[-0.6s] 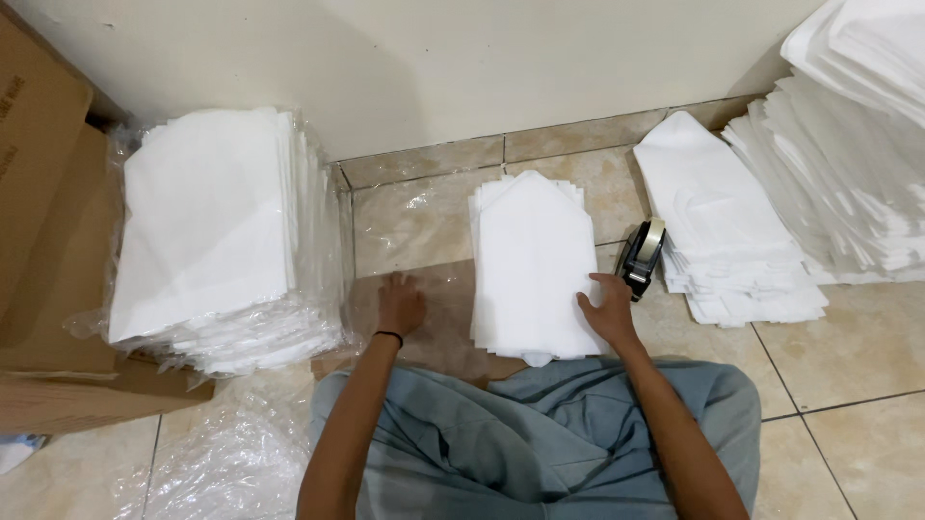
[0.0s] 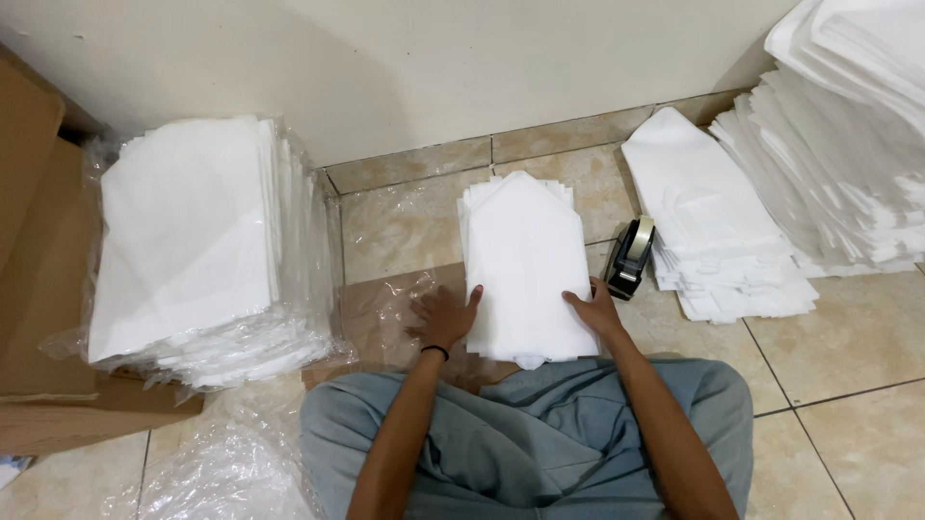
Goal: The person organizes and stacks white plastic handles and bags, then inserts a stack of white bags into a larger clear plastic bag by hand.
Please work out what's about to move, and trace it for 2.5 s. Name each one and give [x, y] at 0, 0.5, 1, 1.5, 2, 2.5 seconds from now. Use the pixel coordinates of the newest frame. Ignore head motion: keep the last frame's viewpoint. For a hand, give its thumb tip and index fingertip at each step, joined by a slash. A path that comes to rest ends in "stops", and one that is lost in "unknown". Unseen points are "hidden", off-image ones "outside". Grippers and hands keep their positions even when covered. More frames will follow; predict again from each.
left hand: [482, 282]/[440, 287] [459, 300]/[467, 288] [448, 293]/[433, 290] [465, 279]/[426, 269] [483, 282]/[464, 282] [495, 274]/[480, 263]
right hand: [563, 290]/[590, 280] [563, 288]/[589, 280] [566, 289]/[590, 281] [563, 289]/[588, 282] [567, 277]/[591, 281] [557, 269]/[583, 279]

